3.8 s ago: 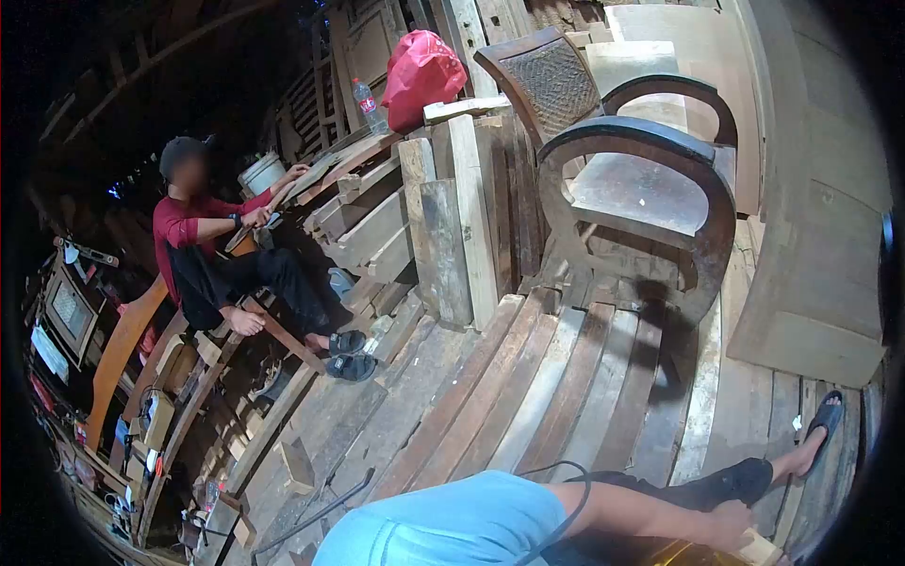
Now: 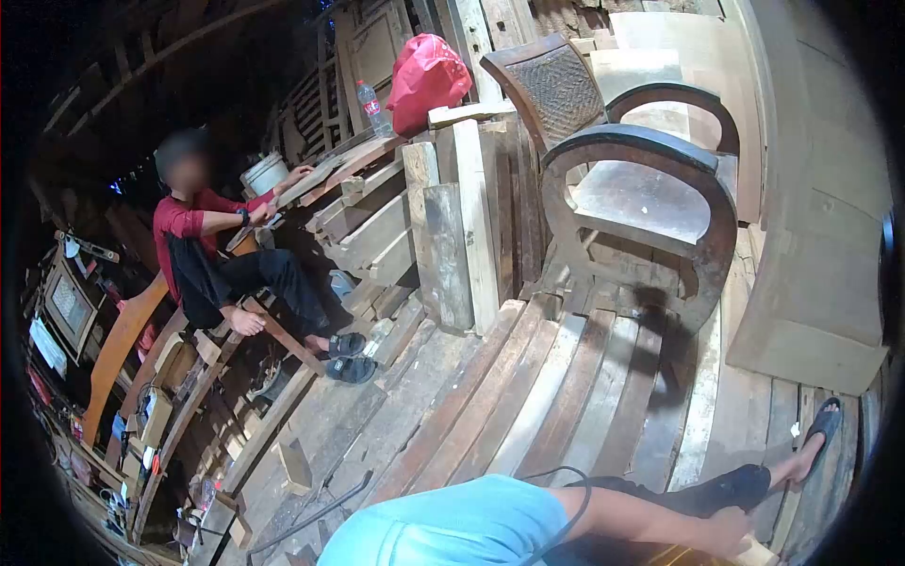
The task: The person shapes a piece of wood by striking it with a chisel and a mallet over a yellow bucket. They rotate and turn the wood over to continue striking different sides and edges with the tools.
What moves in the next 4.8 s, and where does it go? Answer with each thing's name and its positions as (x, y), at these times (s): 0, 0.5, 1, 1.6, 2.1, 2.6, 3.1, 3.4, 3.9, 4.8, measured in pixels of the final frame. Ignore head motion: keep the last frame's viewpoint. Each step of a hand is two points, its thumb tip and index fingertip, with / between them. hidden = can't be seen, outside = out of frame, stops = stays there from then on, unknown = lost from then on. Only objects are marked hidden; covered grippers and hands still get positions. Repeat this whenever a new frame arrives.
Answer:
pale wooden block: hidden (757, 554) (756, 554) (756, 554) (757, 554) (746, 547) (733, 543) (743, 543) (750, 545) (747, 549)
gray filing tool with wooden handle: hidden hidden hidden hidden hidden (778, 562) (752, 560) (746, 559) (776, 557) hidden

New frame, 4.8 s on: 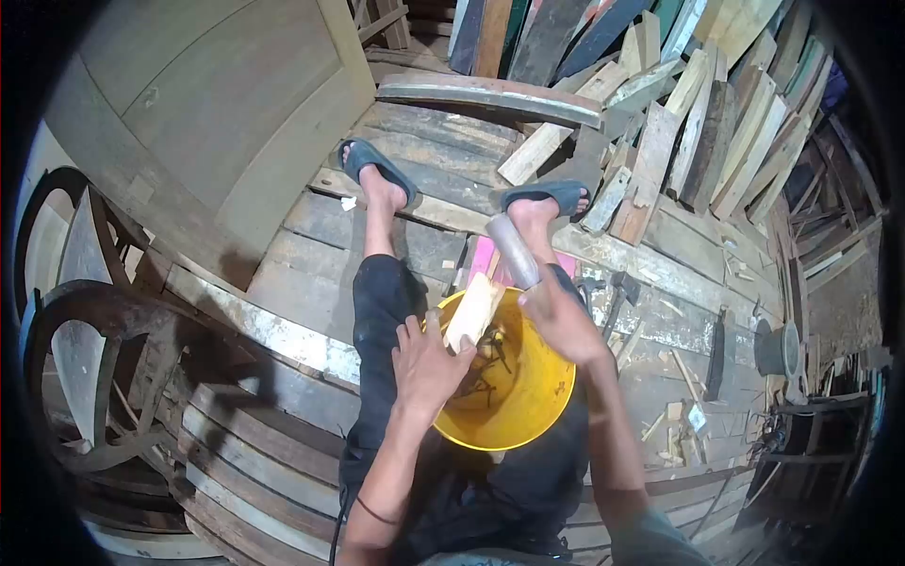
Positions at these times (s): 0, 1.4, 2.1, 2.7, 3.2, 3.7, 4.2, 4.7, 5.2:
pale wooden block: (468, 318) (463, 321) (465, 314) (457, 319) (462, 315) (453, 306) (442, 308) stops
gray filing tool with wooden handle: (519, 260) (491, 320) (501, 340) (483, 283) (493, 323) (472, 273) (473, 294) (468, 294) (464, 284)
left hand: (463, 342)/(436, 315) (445, 320)/(437, 331) (445, 315)/(430, 329) (438, 311)/(427, 325) (442, 311)/(431, 327) (430, 303)/(422, 319) (419, 308)/(411, 322) (426, 304)/(416, 320) (426, 302)/(418, 318)
right hand: (522, 302)/(535, 263) (494, 362)/(492, 311) (511, 375)/(502, 326) (494, 326)/(486, 280) (502, 353)/(494, 303) (489, 323)/(480, 274) (487, 336)/(472, 288) (481, 343)/(470, 289) (474, 326)/(468, 277)

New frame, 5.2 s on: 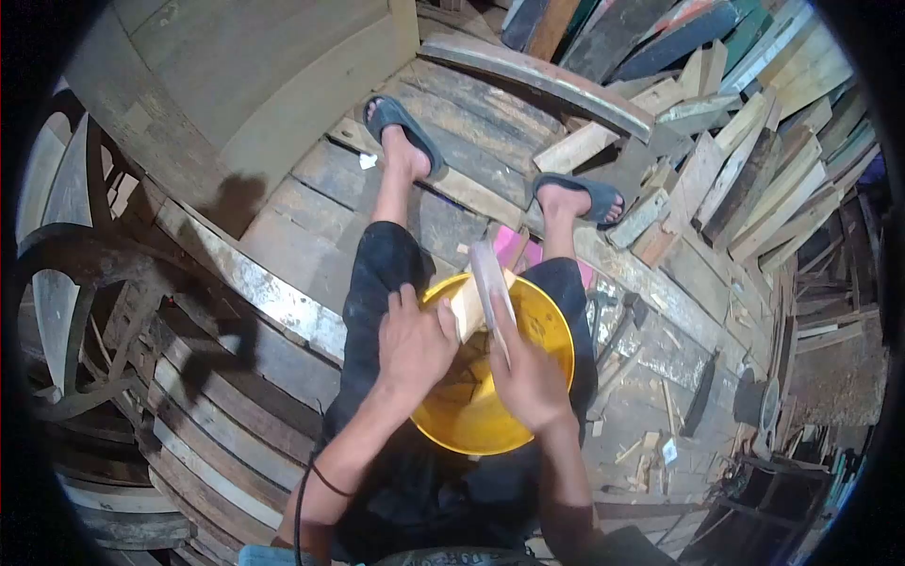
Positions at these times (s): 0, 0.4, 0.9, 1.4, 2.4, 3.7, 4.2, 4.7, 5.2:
pale wooden block: (465, 308) (465, 312) (461, 311) (463, 311) (463, 314) (449, 320) stops
gray filing tool with wooden handle: (495, 296) (506, 317) (505, 319) (482, 260) (501, 339) (493, 272) (527, 332) (527, 267) (535, 288)
right hand: (497, 345)/(501, 289) (510, 362)/(509, 304) (510, 352)/(510, 296) (495, 326)/(497, 270) (503, 373)/(507, 320) (502, 327)/(498, 273) (523, 375)/(528, 321) (521, 322)/(526, 273) (526, 335)/(535, 284)

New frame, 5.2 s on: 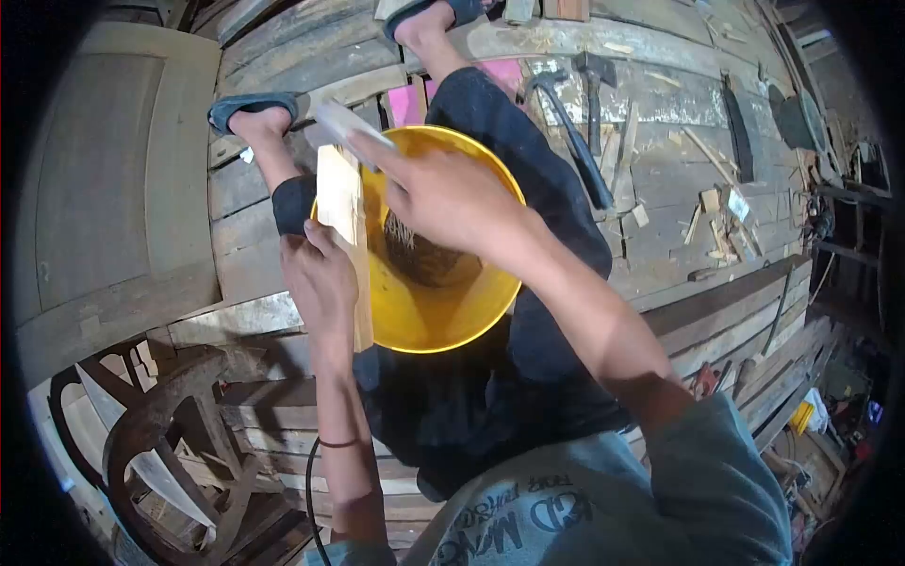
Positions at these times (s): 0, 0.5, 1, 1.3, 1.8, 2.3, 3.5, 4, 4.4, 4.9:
pale wooden block: (344, 226) (344, 223) (343, 223) (337, 209) (334, 211) (336, 224) (334, 221) (333, 218) (336, 218) (343, 218)
gray filing tool with wooden handle: (361, 139) (460, 200) (410, 187) (391, 243) (418, 227) (330, 166) (341, 156) (409, 201) (393, 193) (447, 158)
right hand: (395, 190)/(359, 135) (502, 252)/(465, 186) (454, 243)/(468, 211) (421, 281)/(456, 263) (431, 269)/(458, 244) (370, 214)/(395, 192) (371, 201)/(395, 167) (421, 241)/(451, 221) (404, 232)/(435, 207) (458, 222)/(485, 219)

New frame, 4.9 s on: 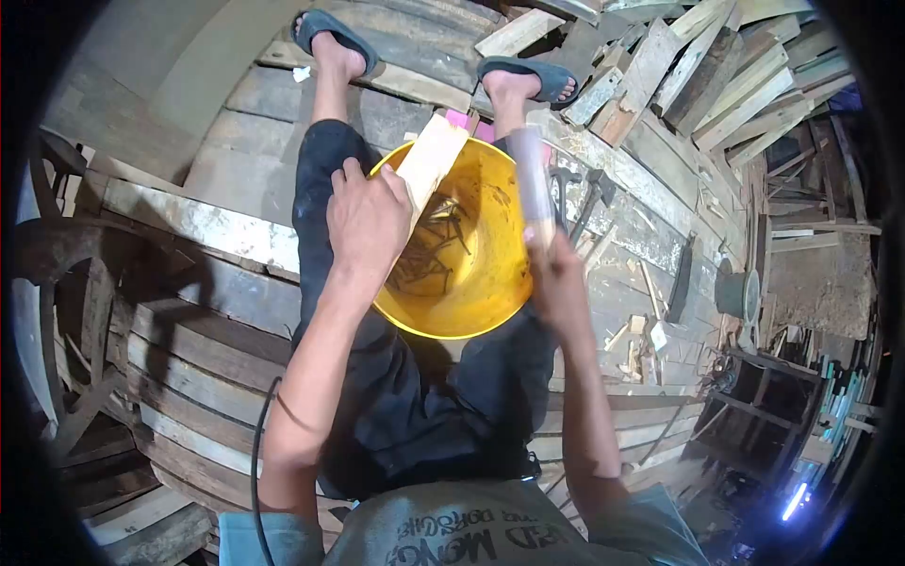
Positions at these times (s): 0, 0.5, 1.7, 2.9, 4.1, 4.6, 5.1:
pale wooden block: (420, 177) (411, 181) (411, 179) (404, 195) (408, 189) (403, 188) (407, 182)
gray filing tool with wooden handle: (533, 187) (437, 246) (429, 230) (433, 182) (460, 126) (450, 112) (511, 68)
left hand: (389, 173)/(373, 191) (373, 202)/(355, 203) (373, 204)/(365, 228) (371, 204)/(364, 229) (374, 202)/(365, 229) (366, 197)/(358, 223) (367, 201)/(360, 219)
right hand: (521, 234)/(525, 245) (449, 296)/(478, 282) (438, 271)/(469, 238) (451, 227)/(477, 217) (466, 189)/(496, 178) (459, 173)/(485, 157) (508, 111)/(515, 125)

